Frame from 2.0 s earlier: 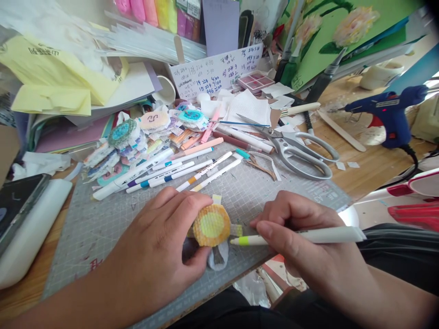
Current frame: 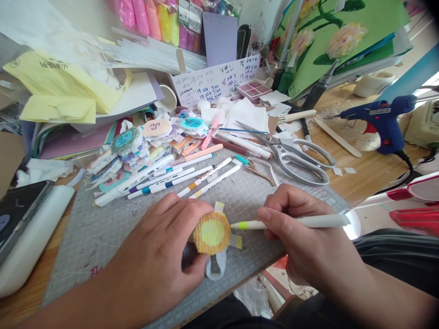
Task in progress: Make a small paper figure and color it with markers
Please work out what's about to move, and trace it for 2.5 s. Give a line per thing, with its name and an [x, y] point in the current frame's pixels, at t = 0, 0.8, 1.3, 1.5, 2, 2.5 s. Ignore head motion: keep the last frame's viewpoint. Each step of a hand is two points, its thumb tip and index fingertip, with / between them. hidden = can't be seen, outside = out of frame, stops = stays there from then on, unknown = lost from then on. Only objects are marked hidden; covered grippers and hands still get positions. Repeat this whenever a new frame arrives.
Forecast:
white marker with yellow-green band: [291, 223] [281, 219] [281, 219] [283, 215] [284, 214] [311, 201]
left hand: [194, 242]/[215, 217] [192, 244]/[215, 218] [192, 245]/[216, 218] [191, 245]/[217, 218] [190, 246]/[217, 219] [186, 246]/[212, 211]
right hand: [255, 209]/[274, 226] [253, 207]/[270, 221] [254, 205]/[269, 220] [255, 203]/[269, 218] [252, 201]/[267, 218] [281, 182]/[299, 202]

